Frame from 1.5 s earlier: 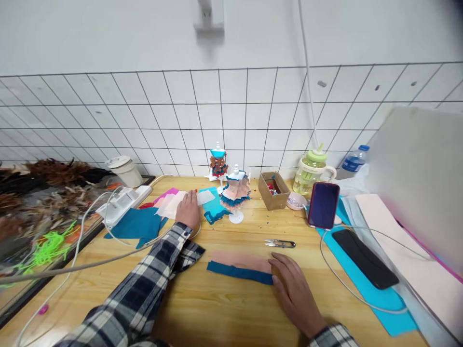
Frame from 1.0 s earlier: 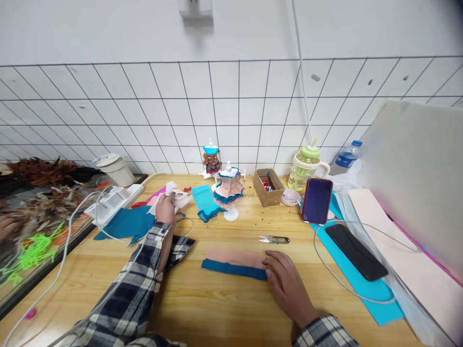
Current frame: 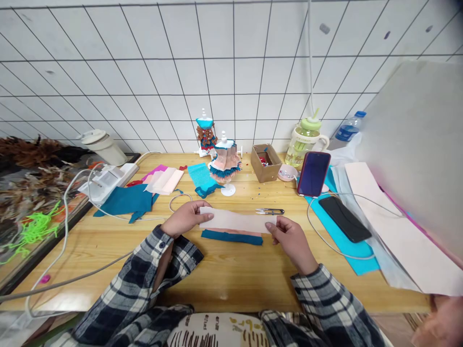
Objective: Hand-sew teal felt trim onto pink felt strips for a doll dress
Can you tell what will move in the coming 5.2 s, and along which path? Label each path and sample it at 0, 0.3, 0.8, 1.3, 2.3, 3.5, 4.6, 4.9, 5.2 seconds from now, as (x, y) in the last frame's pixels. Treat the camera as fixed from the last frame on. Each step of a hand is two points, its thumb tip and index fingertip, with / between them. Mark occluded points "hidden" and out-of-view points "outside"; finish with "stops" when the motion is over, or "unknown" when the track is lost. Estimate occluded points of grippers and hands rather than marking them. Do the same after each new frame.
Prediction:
pale pink felt strip: (238, 221) (237, 214) (235, 217) (238, 219) (237, 210) (237, 191) (237, 191) (234, 190) (243, 199)
peach felt strip: (235, 232) (235, 232) (235, 232) (235, 232) (239, 230) (244, 250) (234, 232) (239, 231) (239, 231)
dark teal felt strip: (232, 237) (232, 237) (232, 237) (232, 237) (239, 239) (235, 235) (229, 219) (234, 221) (234, 221)
black thread snips: (271, 211) (271, 211) (271, 211) (271, 211) hidden (237, 226) (236, 220) (243, 218) (243, 218)
left hand: (215, 216)/(213, 214) (214, 209)/(211, 205) (211, 213)/(210, 202) (223, 241)/(231, 222) (228, 257)/(235, 240) (227, 250)/(240, 240) (215, 243)/(220, 232) (194, 231)/(198, 219) (224, 250)/(229, 226)
right hand: (266, 223)/(269, 230) (263, 218)/(264, 221) (262, 222)/(263, 214) (261, 225)/(260, 213) (260, 211)/(260, 201) (244, 228)/(237, 220) (241, 222)/(234, 218) (249, 202)/(245, 195) (257, 201)/(257, 202)

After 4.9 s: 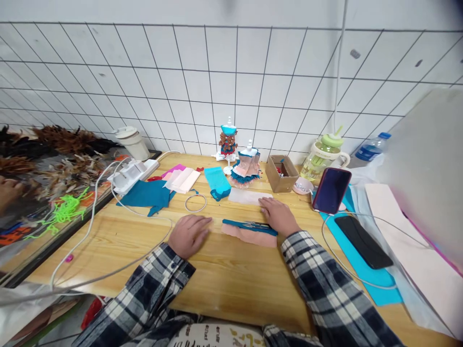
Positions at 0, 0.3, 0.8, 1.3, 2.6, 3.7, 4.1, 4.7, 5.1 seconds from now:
pale pink felt strip: (250, 197) (257, 206) (252, 229) (258, 207) (254, 211) stops
left hand: (209, 231)/(213, 220) (235, 255)/(242, 232) (232, 249)/(238, 231) (204, 219)/(206, 207) (241, 162)/(239, 164) (242, 166)/(239, 167) (244, 169)/(239, 165) (247, 168)/(240, 166) (249, 169)/(242, 170)
right hand: (263, 210)/(259, 203) (271, 210)/(270, 212) (266, 235)/(263, 234) (268, 216)/(266, 216) (270, 219)/(264, 215) stops

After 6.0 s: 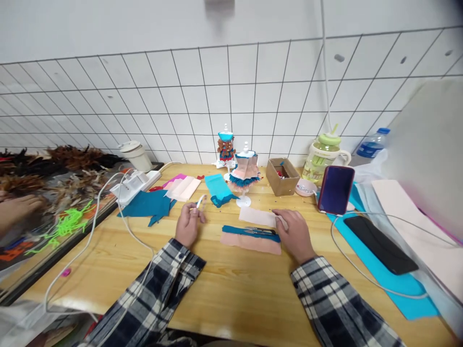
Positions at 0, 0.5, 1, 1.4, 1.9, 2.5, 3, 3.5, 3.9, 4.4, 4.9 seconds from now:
pale pink felt strip: (259, 217) (277, 228) stops
thin white tape roll: (200, 202) (249, 223) (242, 223) (242, 222) (243, 225) (240, 224) (237, 224) (245, 225) (237, 226) (227, 221) (193, 213)
short piece of white tape: hidden hidden hidden hidden hidden hidden hidden hidden (250, 222) (245, 231) (241, 226)
left hand: (196, 208)/(198, 209) (249, 238)/(254, 237) (245, 237)/(253, 228) (245, 236)/(252, 229) (243, 236)/(251, 223) (244, 234)/(247, 213) (242, 232)/(244, 212) (242, 230)/(246, 226) (235, 222)/(234, 230) (223, 217)/(220, 222) (201, 216)/(199, 215)
right hand: (276, 219)/(271, 212) (259, 226)/(252, 207) (245, 236)/(248, 221) (245, 232)/(249, 224) (251, 233)/(247, 219) (248, 234)/(246, 225) (248, 233)/(246, 230) (260, 222)/(257, 223) (261, 223)/(259, 224) (252, 234)/(250, 237) (251, 229)/(252, 231)

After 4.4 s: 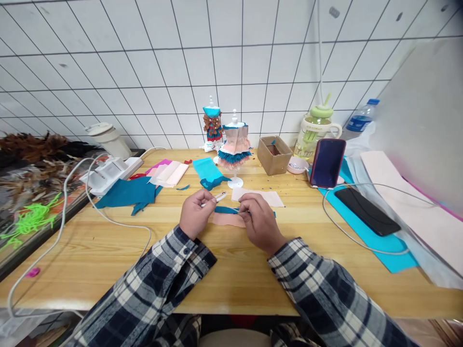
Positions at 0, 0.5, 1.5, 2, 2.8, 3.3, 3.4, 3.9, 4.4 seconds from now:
dark teal felt strip: (230, 210) (230, 210) (230, 210) (244, 215) (235, 216) stops
thin white tape roll: (216, 199) (180, 197) stops
short piece of white tape: (237, 208) (233, 204) (243, 209) (250, 210) hidden hidden hidden (223, 226) (220, 231)
left hand: (212, 197)/(210, 202) (190, 201)/(188, 201) (234, 229)/(242, 215) (228, 222)/(231, 214) (225, 208)/(224, 210) (229, 211)/(227, 213) (225, 208)/(226, 208) (220, 227)/(223, 221) (217, 224)/(222, 220)
right hand: (245, 211)/(243, 213) (243, 206)/(245, 209) (253, 196)/(257, 198) (259, 196)/(260, 197) (252, 201)/(257, 185) (239, 213)/(236, 214) (240, 213)/(238, 214) (228, 222)/(230, 228) (228, 229)/(227, 232)

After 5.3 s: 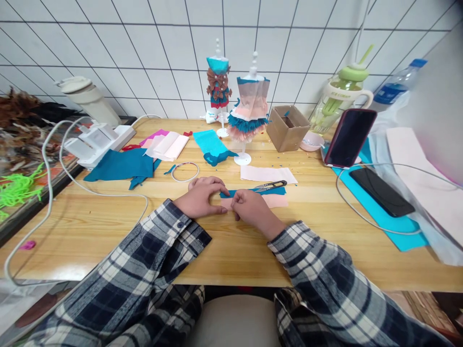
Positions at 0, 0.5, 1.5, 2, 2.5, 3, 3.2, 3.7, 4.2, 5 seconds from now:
thin white tape roll: (185, 172) (185, 172) (185, 172) (185, 172) (185, 172) (185, 172) (185, 172) (185, 172) (185, 172) (237, 183)
left hand: (227, 210)/(228, 196) (230, 207)/(224, 206) (221, 195)/(220, 196) (231, 206)/(227, 202) (228, 203)/(227, 201) (230, 206)/(229, 205) (228, 206)/(228, 204) (227, 203)/(234, 205) (202, 176)/(203, 172) (234, 197)/(232, 194)
right hand: (235, 205)/(234, 208) (231, 203)/(231, 208) (239, 202)/(237, 200) (237, 202)/(238, 200) (239, 204)/(238, 202) (240, 203)/(238, 201) (248, 198)/(246, 195) (242, 203)/(248, 198) (255, 184)/(257, 181) (253, 193)/(242, 168)

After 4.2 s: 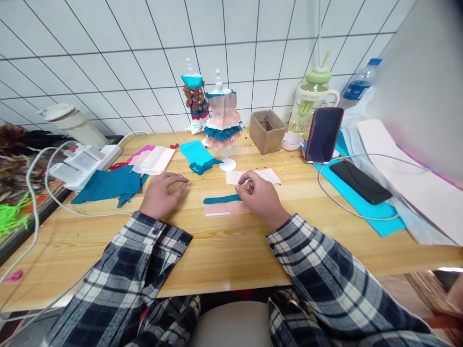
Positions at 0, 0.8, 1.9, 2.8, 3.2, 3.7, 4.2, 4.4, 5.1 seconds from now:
thin white tape roll: (176, 187) (220, 190) (210, 191) (206, 187) (179, 179) (181, 187) (177, 185) stops
small teal felt scrap: hidden hidden (198, 182) (195, 194) (193, 200) (189, 195) stops
short piece of white tape: hidden hidden hidden hidden (242, 189) (240, 210) (233, 213) (234, 212) (237, 212)
left hand: (187, 186)/(189, 182) (215, 205)/(215, 201) (220, 213)/(223, 206) (209, 199)/(212, 201) (176, 183)/(184, 190) (187, 193)/(192, 181) (223, 216)/(227, 216) (223, 216)/(226, 217) (226, 219)/(234, 214)
right hand: (238, 189)/(240, 186) (233, 198)/(221, 176) (224, 204)/(224, 190) (228, 195)/(227, 197) (241, 187)/(238, 191) (245, 207)/(248, 212) stops

